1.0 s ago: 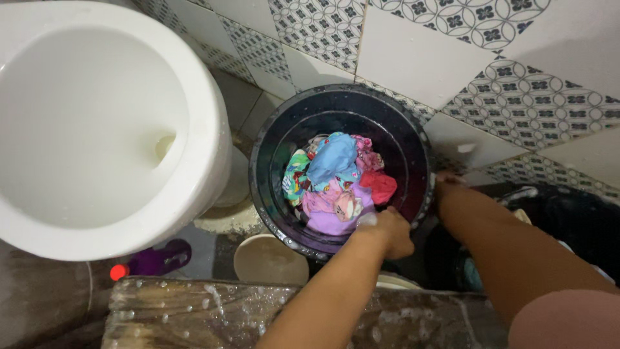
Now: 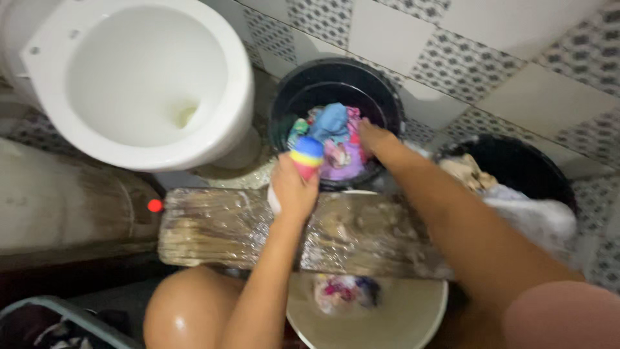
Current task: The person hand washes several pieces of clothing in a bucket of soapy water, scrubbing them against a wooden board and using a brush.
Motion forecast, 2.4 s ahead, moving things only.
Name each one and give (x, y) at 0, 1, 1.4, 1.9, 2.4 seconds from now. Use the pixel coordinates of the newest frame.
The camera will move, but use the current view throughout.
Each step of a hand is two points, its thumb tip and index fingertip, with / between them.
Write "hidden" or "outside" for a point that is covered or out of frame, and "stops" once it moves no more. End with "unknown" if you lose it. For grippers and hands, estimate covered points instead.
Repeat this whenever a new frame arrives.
red cloth: (363, 141) (370, 134) (343, 101) (370, 198) (361, 303)
rainbow-striped scrub brush: (306, 158) outside stops
left hand: (319, 171)/(295, 156) (351, 180)/(307, 134) (325, 92)/(331, 106) (355, 161)/(359, 174) (316, 138)/(316, 128)
right hand: (364, 153)/(362, 126) (387, 146)/(382, 124) (345, 88)/(339, 106) (360, 173)/(363, 184) (353, 160)/(356, 157)

